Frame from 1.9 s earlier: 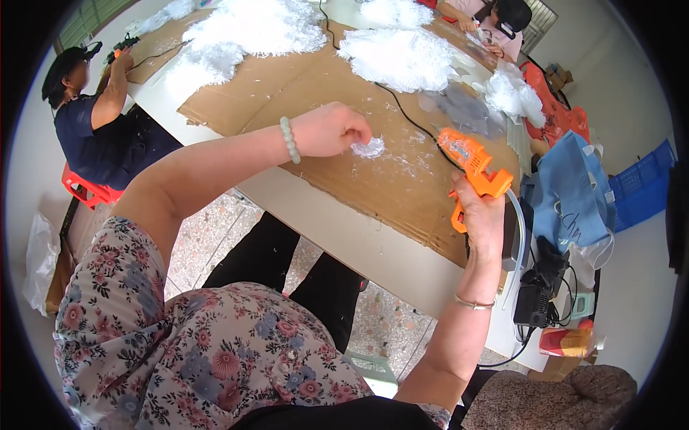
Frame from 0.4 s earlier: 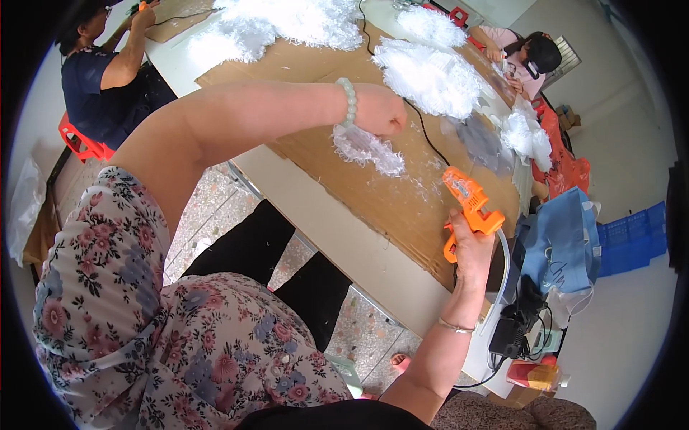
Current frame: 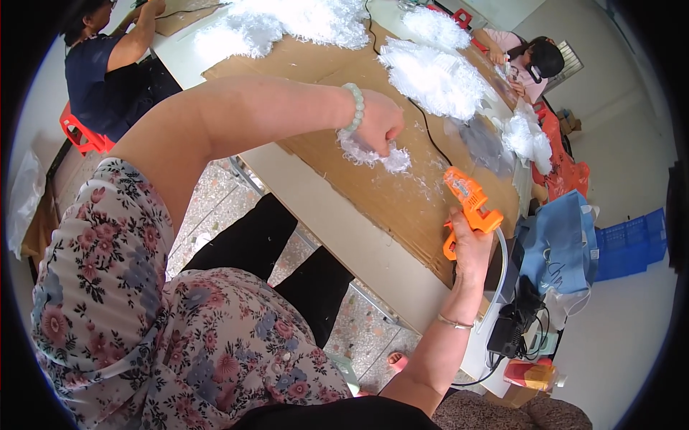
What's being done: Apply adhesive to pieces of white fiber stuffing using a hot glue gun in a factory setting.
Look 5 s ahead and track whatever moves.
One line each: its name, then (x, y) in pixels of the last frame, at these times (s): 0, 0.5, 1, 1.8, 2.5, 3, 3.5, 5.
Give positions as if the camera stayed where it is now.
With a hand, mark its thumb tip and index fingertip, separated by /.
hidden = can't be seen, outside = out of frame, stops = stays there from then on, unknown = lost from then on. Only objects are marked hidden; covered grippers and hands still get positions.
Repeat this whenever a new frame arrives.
orange hot glue gun: (469, 200) (479, 200) (493, 201) (476, 198) (467, 196) (476, 194) (464, 188) (482, 200)
white ribbed fiber piece: (372, 154) (404, 142) (429, 217) (417, 232) (419, 233) (426, 206) (426, 194) (257, 32)
left hand: (384, 152)/(382, 137) (415, 142)/(417, 132) (442, 205)/(454, 197) (425, 220)/(434, 215) (432, 219)/(433, 214) (440, 189)/(440, 183) (437, 175)/(430, 170) (272, 16)/(278, 6)
right hand: (452, 212)/(458, 207) (462, 205)/(466, 199) (470, 205)/(477, 196) (453, 204)/(459, 198) (451, 204)/(464, 201) (451, 198)/(464, 198) (445, 195)/(460, 199) (463, 203)/(469, 199)

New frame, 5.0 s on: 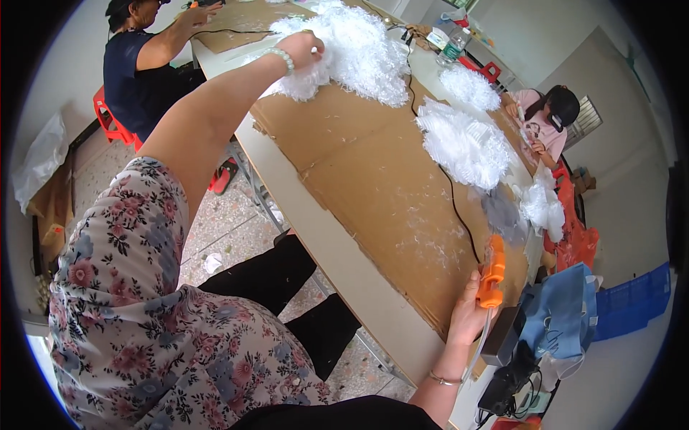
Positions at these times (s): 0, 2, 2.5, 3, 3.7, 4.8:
orange hot glue gun: (493, 271) (490, 261) (505, 280) (502, 276) (498, 273) (506, 280)
white ribbed fiber piece: hidden hidden (492, 173) (453, 251) (441, 276) (450, 266)
right hand: (475, 273)/(481, 269) (480, 257)/(480, 256) (499, 270)/(491, 267) (493, 268)/(492, 264) (475, 271)/(487, 261) (480, 278)/(494, 266)

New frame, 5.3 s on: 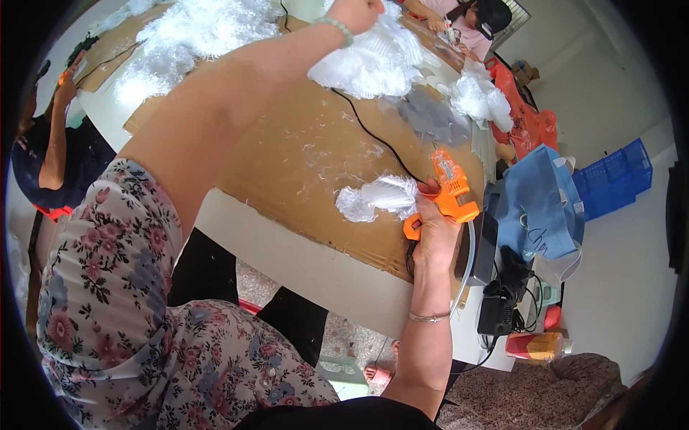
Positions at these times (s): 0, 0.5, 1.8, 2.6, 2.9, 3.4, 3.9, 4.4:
orange hot glue gun: (452, 188) (455, 185) (400, 169) (416, 171) (424, 173) (405, 175) (405, 177) (392, 158)
white ribbed fiber piece: (379, 198) (379, 200) (323, 190) (321, 184) (320, 187) (317, 187) (298, 182) (291, 175)
left hand: (374, 12)/(374, 13) (382, 115)/(398, 84) (311, 146)/(321, 139) (335, 198)/(336, 192) (337, 205)/(344, 199) (309, 150)/(306, 136) (277, 158)/(284, 130) (265, 134)/(275, 123)
right hand: (420, 195)/(434, 180) (422, 193)/(435, 176) (372, 186)/(377, 166) (389, 184)/(394, 166) (397, 185)/(400, 166) (378, 193)/(384, 171) (378, 193)/(383, 172) (364, 175)/(368, 155)

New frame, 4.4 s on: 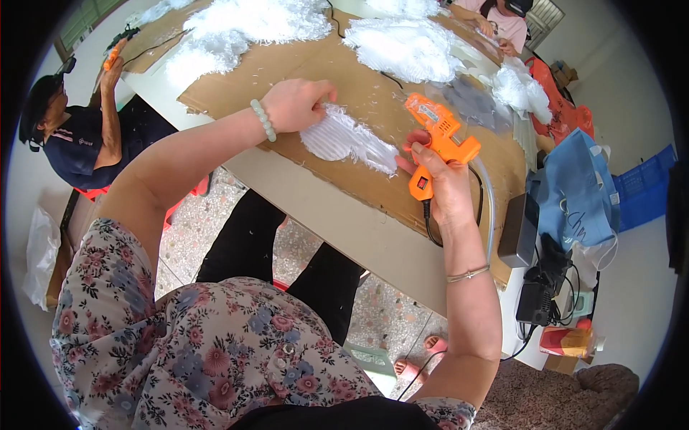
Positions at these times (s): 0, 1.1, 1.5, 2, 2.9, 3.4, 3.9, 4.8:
orange hot glue gun: (441, 131) (426, 129) (419, 124) (421, 128) (424, 127) (486, 137) (497, 151) (495, 152)
white ribbed fiber piece: (347, 140) (352, 134) (347, 135) (340, 127) (342, 132) stops
clear plastic sheet cutout: hidden hidden hidden hidden hidden hidden (441, 85) (392, 93)
left hand: (318, 108)/(327, 98) (341, 136)/(357, 127) (341, 128)/(358, 129) (326, 143)/(328, 139) (337, 118)/(342, 122) (343, 154)/(357, 130) (431, 81)/(425, 77) (400, 72)/(406, 75)
right hand: (416, 146)/(419, 129) (402, 149)/(410, 129) (395, 145)/(400, 125) (395, 145)/(400, 130) (398, 144)/(405, 128) (460, 140)/(468, 129) (475, 149)/(481, 143) (471, 148)/(477, 144)

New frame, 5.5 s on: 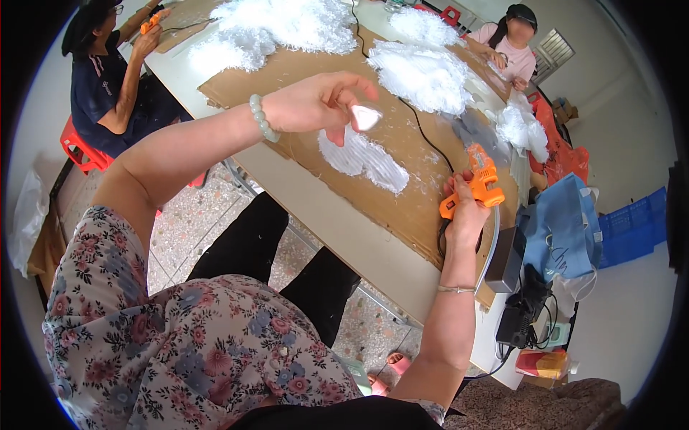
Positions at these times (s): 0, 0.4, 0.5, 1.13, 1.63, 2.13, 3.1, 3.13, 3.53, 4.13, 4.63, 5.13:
orange hot glue gun: (482, 177) (479, 177) (478, 178) (471, 168) (425, 157) (431, 158) (441, 161) (441, 162) (452, 164) (440, 173) (437, 208) (425, 212)
white ribbed fiber piece: (362, 158) (362, 158) (362, 158) (362, 158) (362, 158) (362, 158) (362, 158) (362, 158) (362, 158) (376, 162) (384, 171) (380, 171)
left hand: (342, 126)/(375, 114) (364, 142)/(394, 144) (369, 162)/(390, 159) (362, 182)/(378, 176) (347, 193)/(365, 183) (339, 190)/(355, 179) (337, 176)/(351, 165) (336, 176)/(351, 166) (335, 177)/(350, 167) (364, 168)/(376, 168) (381, 169)/(375, 169) (386, 171)/(394, 166)
right hand: (459, 177)/(466, 172) (457, 178)/(462, 171) (456, 178)/(462, 171) (447, 175)/(453, 163) (403, 174)/(408, 156) (410, 177)/(415, 159) (417, 175)/(421, 161) (417, 175)/(421, 161) (429, 175)/(434, 163) (445, 192)/(452, 179) (442, 241)/(451, 209) (423, 192)/(429, 179)

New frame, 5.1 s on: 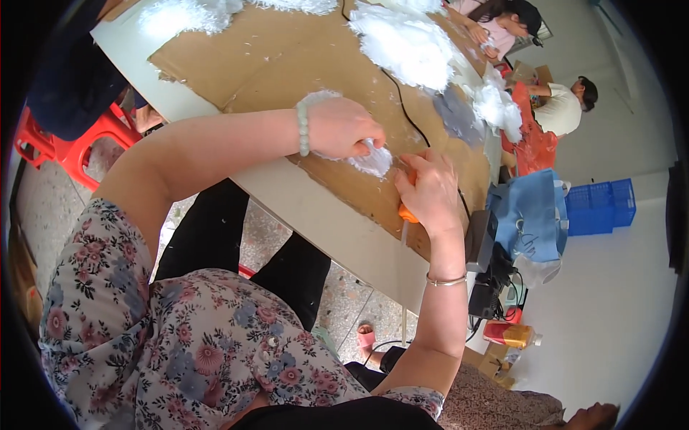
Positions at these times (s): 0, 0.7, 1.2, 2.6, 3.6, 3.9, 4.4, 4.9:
white ribbed fiber piece: (364, 153) (367, 159) (366, 162) (381, 156) (379, 151) (383, 152) (383, 155) (355, 133)
left hand: (365, 149)/(374, 144) (362, 152)/(367, 151) (363, 153)/(365, 151) (373, 146)/(384, 143) (362, 179)/(375, 169) (364, 180)/(373, 169) (371, 161)/(386, 150) (375, 68)/(383, 69)
right hand: (403, 172)/(409, 159) (418, 176)/(420, 178) (392, 164)/(399, 166) (415, 168)/(420, 162) (410, 151)/(410, 151) (424, 151)/(417, 149) (419, 161)/(407, 154) (411, 174)/(400, 164)

